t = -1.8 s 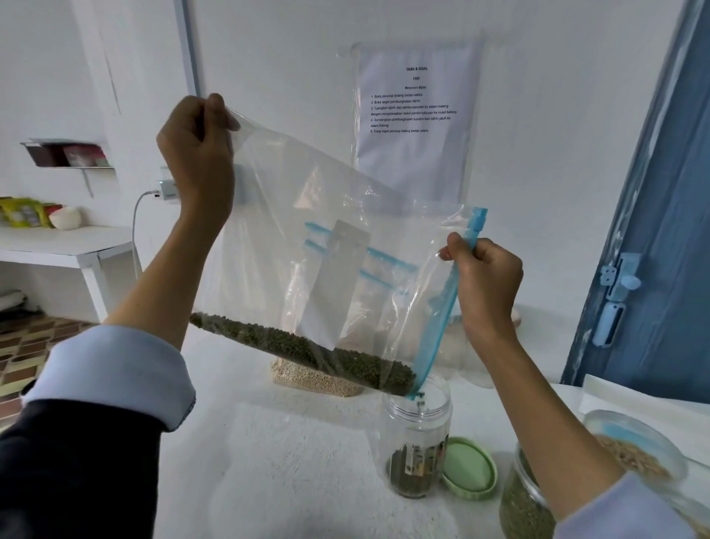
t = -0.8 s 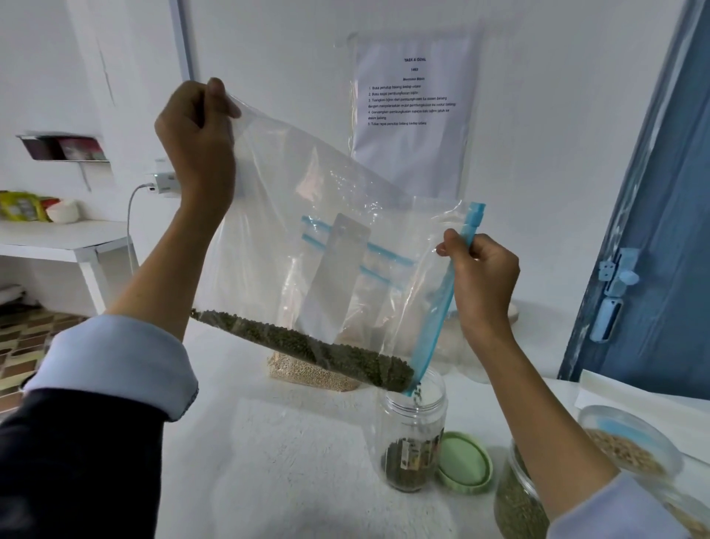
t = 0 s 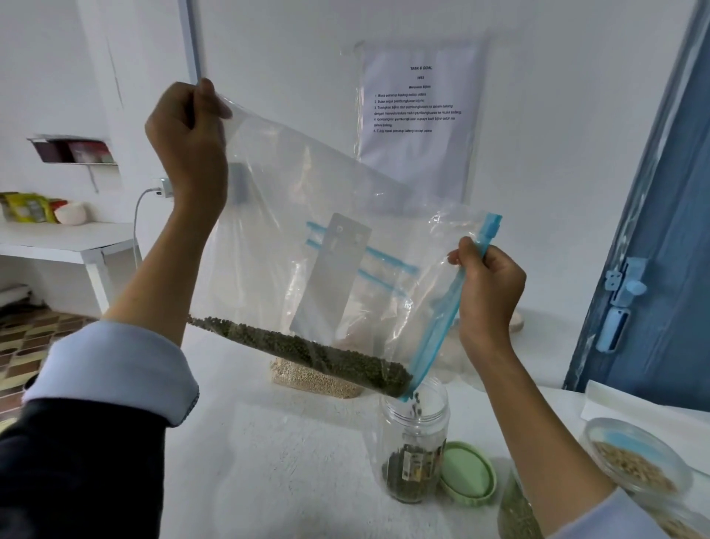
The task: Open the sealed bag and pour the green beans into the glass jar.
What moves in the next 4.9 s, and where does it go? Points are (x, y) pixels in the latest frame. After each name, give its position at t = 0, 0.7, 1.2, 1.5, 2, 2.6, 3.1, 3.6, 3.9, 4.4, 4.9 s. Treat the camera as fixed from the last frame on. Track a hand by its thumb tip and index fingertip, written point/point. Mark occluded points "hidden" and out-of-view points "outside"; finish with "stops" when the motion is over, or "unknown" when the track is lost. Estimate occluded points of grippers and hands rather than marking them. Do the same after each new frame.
clear zip bag with blue seal and white label: (327, 263) (333, 271) (348, 272) (344, 271) (345, 271) (346, 268) (344, 265) (341, 262) (338, 263) (341, 265) (348, 270)
left hand: (199, 73)/(222, 109) (219, 82)/(242, 117) (241, 83)/(259, 121) (236, 84)/(255, 122) (234, 83)/(254, 114) (243, 68)/(261, 105) (244, 60)/(264, 98) (231, 52)/(252, 91) (229, 55)/(250, 93) (225, 49)/(249, 89) (242, 54)/(263, 97)
right hand: (464, 237)/(450, 253) (460, 243)/(445, 258) (466, 244)/(453, 259) (466, 246)/(454, 262) (471, 245)/(459, 261) (468, 247)/(457, 264) (472, 249)/(458, 264) (469, 243)/(456, 256) (464, 245)/(451, 258) (474, 246)/(462, 264) (485, 255)/(472, 271)

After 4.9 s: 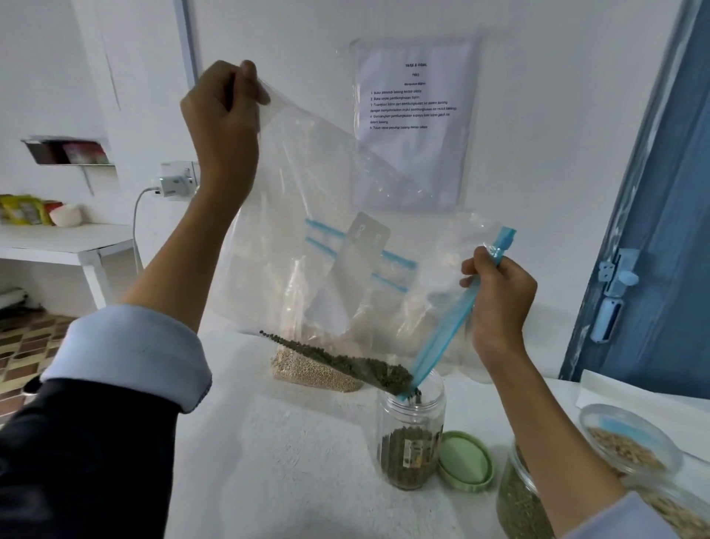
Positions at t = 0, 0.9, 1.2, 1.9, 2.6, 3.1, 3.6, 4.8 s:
clear zip bag with blue seal and white label: (347, 263) (359, 268) (363, 267) (361, 268) (367, 269) (371, 269) (380, 265) (380, 268)
left hand: (242, 53)/(262, 95) (269, 63)/(285, 103) (270, 67)/(287, 107) (278, 68)/(293, 109) (285, 72)/(298, 109) (286, 66)/(301, 104) (307, 63)/(319, 100) (314, 72)/(321, 105)
right hand: (480, 247)/(468, 263) (488, 256)/(474, 269) (493, 260)/(480, 271) (484, 260)/(472, 271) (489, 264)/(475, 277) (499, 267)/(484, 277) (503, 272)/(486, 281) (502, 276)/(485, 284)

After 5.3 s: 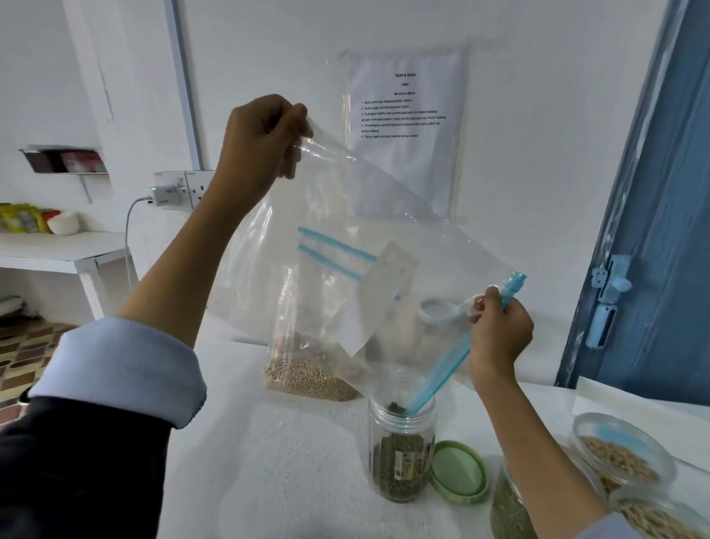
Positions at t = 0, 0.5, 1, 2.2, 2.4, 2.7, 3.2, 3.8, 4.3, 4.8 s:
clear zip bag with blue seal and white label: (364, 280) (354, 283) (357, 286) (361, 294) (366, 289) (372, 284) (370, 283) (383, 277) (383, 272) (378, 267)
left hand: (299, 107)/(305, 133) (272, 206)/(269, 137) (275, 189)/(280, 177) (250, 244)/(256, 253) (247, 229)/(260, 243) (261, 224)/(276, 240) (264, 222)/(279, 237) (272, 205)/(289, 219) (279, 193)/(297, 205) (282, 187)/(298, 202)

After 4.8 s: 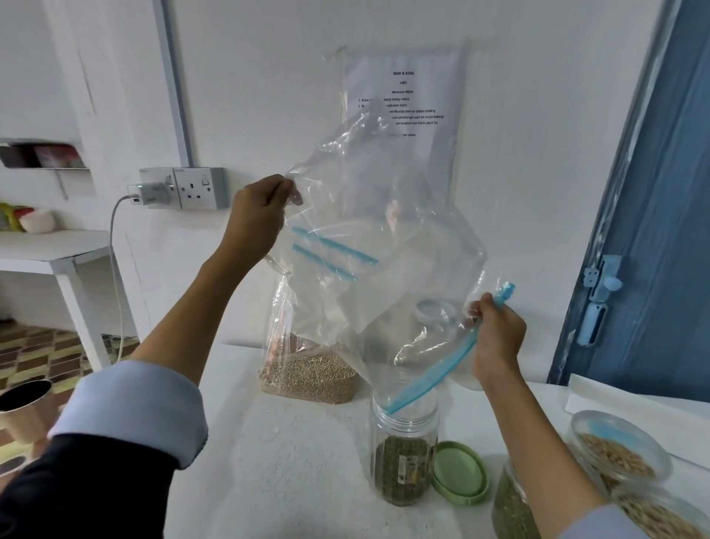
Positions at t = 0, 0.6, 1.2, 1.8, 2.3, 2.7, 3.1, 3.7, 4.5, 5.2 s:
clear zip bag with blue seal and white label: (380, 269) (379, 271) (369, 275) (553, 273) outside outside outside outside outside outside
long white cardboard box: (645, 410) (645, 410) (645, 410) (645, 410) (645, 410) (645, 410) (645, 410) (645, 410) (645, 410) (654, 426)
left hand: (282, 186)/(298, 202) (280, 185)/(297, 200) (272, 191)/(288, 205) (366, 207)/(383, 219) (553, 235)/(643, 269) outside (694, 320)/outside (706, 367)/(702, 361) outside outside
right hand: (495, 297)/(480, 305) (495, 295)/(482, 301) (505, 295)/(486, 303) (642, 246)/(629, 261) outside outside outside outside outside outside

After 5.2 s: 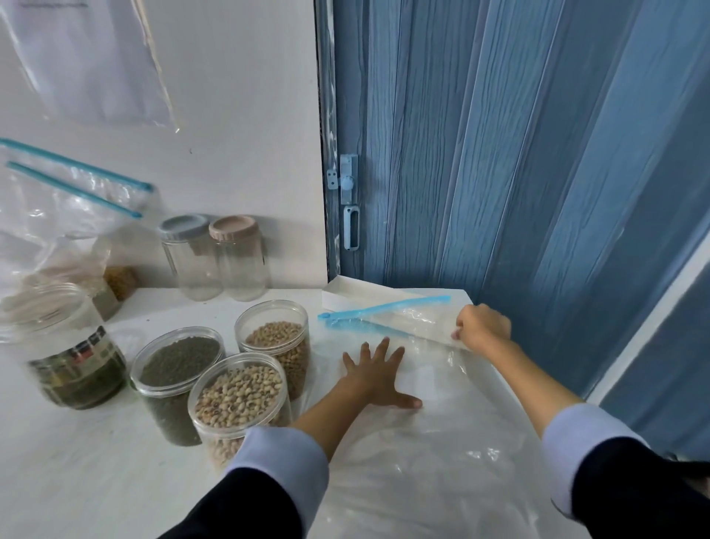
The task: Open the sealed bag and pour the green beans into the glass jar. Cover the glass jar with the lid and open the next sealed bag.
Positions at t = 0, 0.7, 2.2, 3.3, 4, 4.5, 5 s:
clear zip bag with blue seal and white label: (416, 422) (429, 434) (201, 366) stops
green jar lid: hidden hidden (156, 371) (28, 293) (49, 297) (35, 305) (43, 305)
long white cardboard box: (399, 312) (395, 308) (316, 306) stops
left hand: (418, 402)/(401, 343) (418, 405)/(400, 349) (55, 258)/(72, 271) (44, 272)/(73, 279) (46, 273)/(87, 284) (47, 257)/(84, 282) (54, 268)/(86, 287)
right hand: (462, 333)/(460, 335) (447, 323)/(449, 330) (120, 392)/(187, 341) (12, 316)/(88, 279) (44, 320)/(62, 270) (9, 323)/(67, 292) (19, 278)/(88, 278)

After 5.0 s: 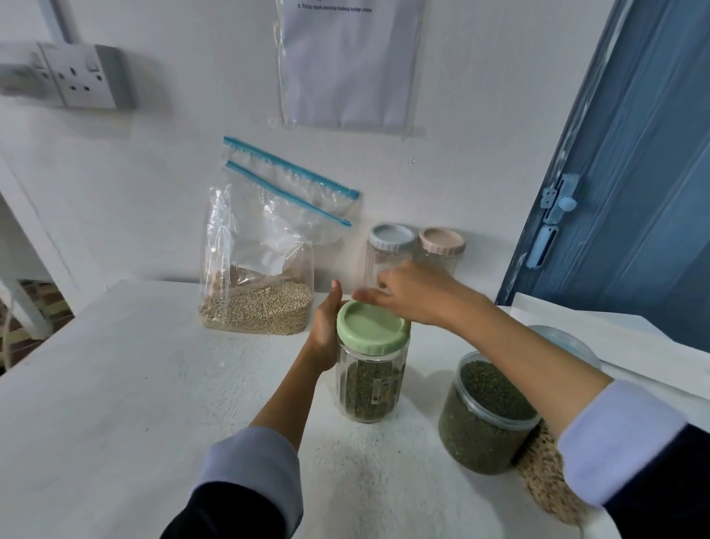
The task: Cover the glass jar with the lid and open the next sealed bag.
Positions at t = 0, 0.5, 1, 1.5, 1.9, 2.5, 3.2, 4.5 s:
labelled glass jar: (371, 372) (371, 375) (428, 351) (485, 333) stops
green jar lid: (373, 326) (366, 324) (429, 304) (493, 297) stops
empty clear jar: (438, 266) (438, 266) (438, 266) (438, 266) (438, 273) (417, 304) (333, 354) (333, 358)
pink jar lid: (443, 240) (443, 240) (443, 240) (443, 240) (440, 239) (416, 264) (324, 308) (338, 250)
left hand: (338, 281)/(380, 304) (336, 286)/(373, 302) (392, 282)/(422, 288) (451, 283)/(477, 288) (415, 277)/(423, 280) (442, 290)/(398, 259) (351, 337)/(316, 286) (354, 359)/(322, 304)
right hand: (350, 296)/(386, 296) (338, 331)/(339, 295) (405, 314)/(396, 283) (465, 311)/(452, 284) (445, 234)/(441, 234) (424, 283)/(425, 266) (291, 324)/(296, 284) (317, 254)/(306, 234)

